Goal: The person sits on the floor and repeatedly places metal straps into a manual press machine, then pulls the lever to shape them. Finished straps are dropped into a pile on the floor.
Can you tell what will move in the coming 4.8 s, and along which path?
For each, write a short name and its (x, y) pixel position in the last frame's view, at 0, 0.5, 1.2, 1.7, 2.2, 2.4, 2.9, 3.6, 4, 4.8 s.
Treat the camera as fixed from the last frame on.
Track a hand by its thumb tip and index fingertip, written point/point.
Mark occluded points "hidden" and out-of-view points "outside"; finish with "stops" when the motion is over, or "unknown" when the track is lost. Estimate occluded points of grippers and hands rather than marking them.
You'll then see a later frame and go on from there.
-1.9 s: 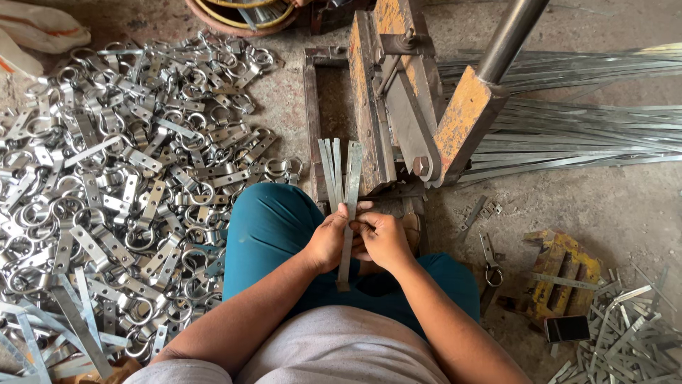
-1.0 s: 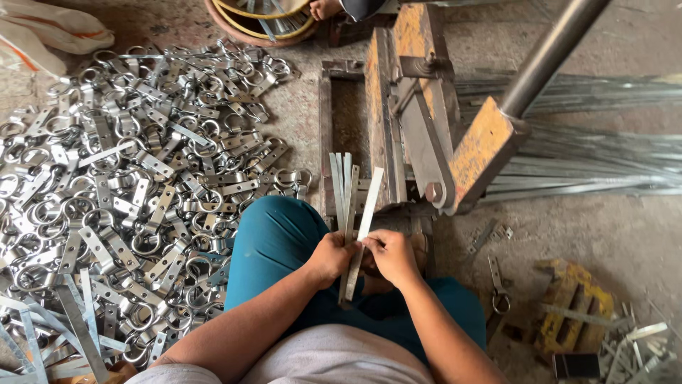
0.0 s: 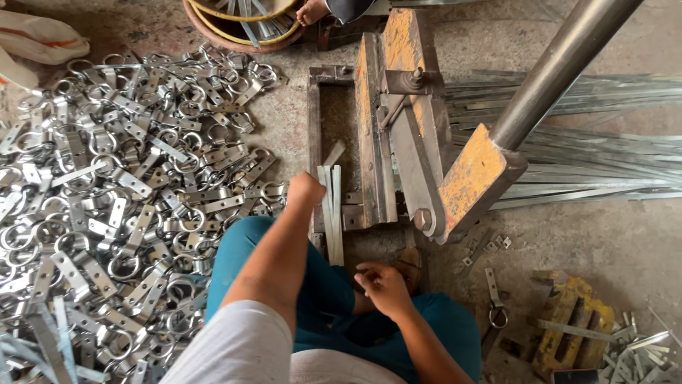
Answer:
metal template strap with holes and bent end: (323, 171) (328, 178) (321, 175) (310, 232) (316, 256) (316, 254) (321, 252) (296, 254) (294, 250) (290, 244)
flat metal strip: (325, 167) (331, 174) (333, 227) (342, 224) (324, 245) (325, 243) (323, 243) (346, 59) (328, 27) hidden
left hand: (320, 181)/(311, 180) (325, 193)/(320, 192) (335, 197)/(336, 202) (311, 227)/(334, 235) (306, 246)/(342, 244) (309, 246)/(341, 239) (322, 253)/(328, 257) (298, 250)/(303, 243) (298, 247)/(305, 240) (284, 242)/(299, 228)
right hand: (358, 277)/(359, 269) (372, 287)/(372, 280) (329, 249)/(329, 248) (328, 255)/(327, 258) (324, 271)/(317, 270) (326, 271)/(317, 270) (328, 270)/(321, 269) (349, 100)/(347, 89) (331, 56)/(330, 50) (331, 218)/(337, 218)

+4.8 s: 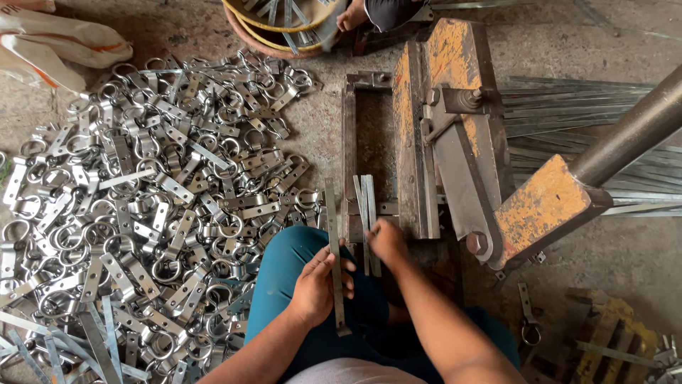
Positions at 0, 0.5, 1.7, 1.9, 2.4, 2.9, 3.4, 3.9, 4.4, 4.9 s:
metal template strap with holes and bent end: (336, 258) (336, 256) (346, 253) (346, 249) (353, 258) (349, 260) (338, 249) stops
flat metal strip: (371, 219) (374, 221) (378, 235) (351, 240) (353, 242) (349, 246) (366, 220) (352, 73) (328, 114) (308, 147)
left hand: (331, 256)/(345, 241) (333, 256)/(346, 241) (341, 251)/(353, 243) (344, 250)/(356, 245) (350, 258)/(367, 257) (349, 257)/(362, 261) (340, 249)/(347, 240) (338, 246)/(348, 245) (342, 246)/(351, 243) (344, 248)/(352, 248)
right hand: (368, 228)/(374, 228) (368, 254)/(380, 244) (375, 279)/(373, 278) (354, 289)/(352, 288) (354, 301)/(353, 302) (359, 290)/(356, 287) (368, 275)/(364, 268) (362, 104)/(360, 110) (363, 200)/(366, 197) (367, 252)/(378, 245)

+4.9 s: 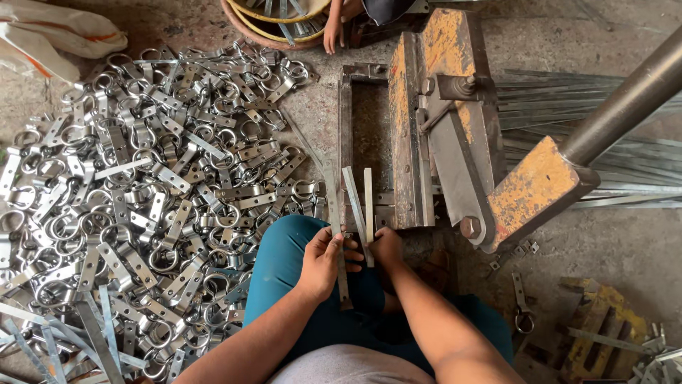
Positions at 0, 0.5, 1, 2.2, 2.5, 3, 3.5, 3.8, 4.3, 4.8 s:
metal template strap with holes and bent end: (338, 237) (340, 235) (340, 233) (354, 238) (361, 240) (387, 180) (372, 142) (373, 139) (375, 134) (338, 152)
flat metal strip: (369, 211) (373, 224) (374, 215) (357, 229) (369, 231) (402, 178) (386, 141) (386, 139) (387, 135) (352, 145)
steel press lever with yellow bracket: (575, 153) (575, 153) (575, 153) (575, 153) (575, 153) (575, 153) (567, 159) (564, 161) (588, 185) (572, 278)
left hand: (339, 235)/(347, 234) (339, 234)/(349, 235) (337, 234)/(349, 228) (349, 243)/(364, 242) (359, 251)/(370, 243) (371, 191)/(381, 179) (374, 144)/(376, 139) (371, 143)/(377, 133) (374, 139)/(378, 130) (337, 155)/(338, 151)
right hand: (363, 242)/(373, 235) (372, 244)/(374, 241) (372, 241)/(372, 239) (357, 271)/(354, 266) (359, 276)/(357, 271) (459, 257)/(455, 248) (654, 73)/outside (619, 73)/(621, 82) (658, 124)/outside (676, 295)/outside

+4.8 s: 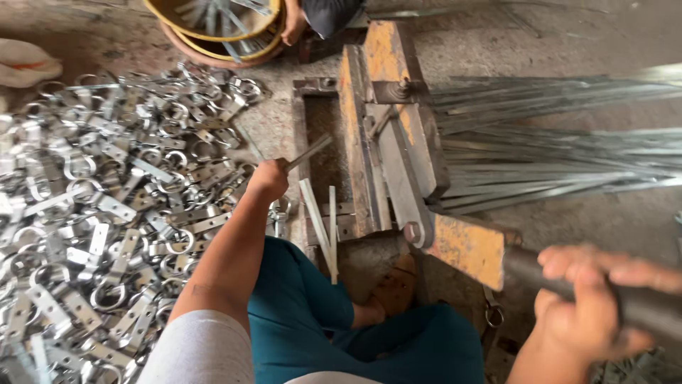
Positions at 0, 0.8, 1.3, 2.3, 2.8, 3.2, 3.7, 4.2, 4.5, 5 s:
metal template strap with holes and bent end: (290, 165) (221, 79) (315, 163) (283, 213) (299, 221) (332, 232) (336, 244) (328, 237) (317, 228) (319, 228)
flat metal strip: (302, 157) (234, 32) hidden hidden hidden hidden hidden hidden hidden hidden
flat metal strip: (332, 233) (332, 233) (332, 233) (331, 231) (355, 219) (339, 223) (339, 229) (332, 225) (322, 216) (318, 217)
steel press lever with yellow bracket: (511, 265) (502, 153) (496, 143) stops
left hand: (289, 168)/(290, 164) (233, 82)/(227, 86) (315, 174)/(308, 168) (273, 240)/(287, 224) (295, 238)/(308, 228) (326, 253)/(342, 250) (329, 263)/(345, 265) (327, 254)/(338, 261) (317, 243)/(325, 243) (318, 240)/(325, 239)
right hand: (596, 269)/(618, 272) (529, 82)/(542, 74) (506, 81)/(604, 34) (325, 249)/(329, 250) (347, 247)/(346, 245) (336, 268)/(334, 267) (340, 275)/(333, 273) (331, 272)/(328, 270) (336, 264)/(333, 261) (343, 264)/(340, 262)

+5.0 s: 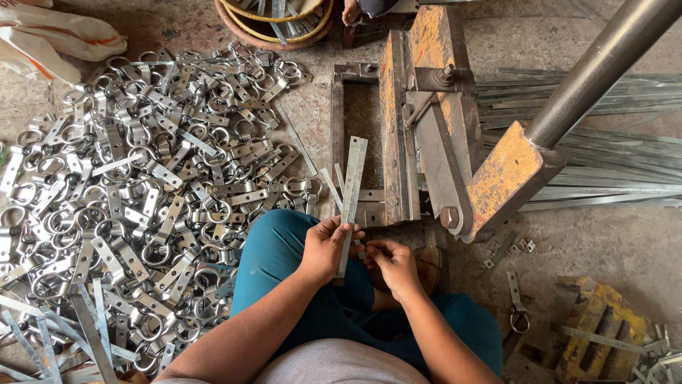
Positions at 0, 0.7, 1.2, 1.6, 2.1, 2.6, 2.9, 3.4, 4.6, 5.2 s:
metal template strap with holes and bent end: (350, 211) (238, 51) (311, 206) (330, 207) (327, 205) (344, 208) (347, 210) (357, 186) (360, 130) (345, 160)
flat metal strip: (350, 201) (228, 16) hidden hidden hidden hidden hidden hidden hidden hidden
flat metal strip: (336, 195) (336, 195) (336, 195) (345, 210) (374, 196) (349, 208) (350, 212) (376, 183) (379, 125) (359, 154)
steel press lever with yellow bracket: (540, 135) (540, 135) (540, 135) (540, 135) (540, 135) (540, 135) (540, 135) (540, 135) (549, 155) (555, 261)
left hand: (347, 222)/(355, 222) (243, 52)/(252, 59) (305, 212)/(316, 212) (327, 215)/(337, 214) (325, 217)/(334, 208) (337, 222)/(351, 217) (341, 228)/(356, 228) (335, 203)/(346, 189) (347, 132)/(352, 130) (329, 167)/(336, 159)
right hand: (370, 249)/(367, 246) (375, 255)/(377, 250) (351, 244)/(360, 236) (356, 246)/(362, 243) (360, 243)/(358, 241) (354, 262)/(344, 260) (354, 265)/(345, 264) (387, 242)/(383, 241) (574, 93)/(616, 72) (625, 259)/(667, 261)

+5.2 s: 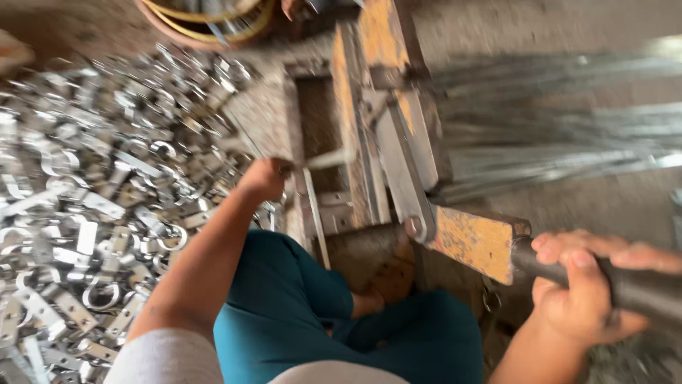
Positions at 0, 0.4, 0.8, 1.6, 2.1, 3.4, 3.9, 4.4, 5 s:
metal template strap with holes and bent end: (304, 165) (242, 104) outside (225, 215) (305, 215) (84, 241) hidden hidden hidden
flat metal strip: (318, 162) (260, 78) outside hidden hidden hidden hidden hidden hidden
flat metal strip: (317, 219) (317, 219) (317, 219) (312, 215) (320, 214) (90, 212) hidden hidden (176, 144)
steel press lever with yellow bracket: (522, 256) (505, 145) (504, 129) (506, 134) stops
left hand: (287, 174)/(294, 164) outside/(178, 3) outside (225, 235)/(236, 220) (301, 236)/(315, 218) (74, 279)/(64, 255) unknown
right hand: (588, 252)/(626, 252) (522, 84)/(544, 83) (515, 69)/(593, 30) (308, 245)/(308, 243) (322, 281)/(322, 283) (350, 294)/(346, 286) (481, 375)/(478, 359) outside outside

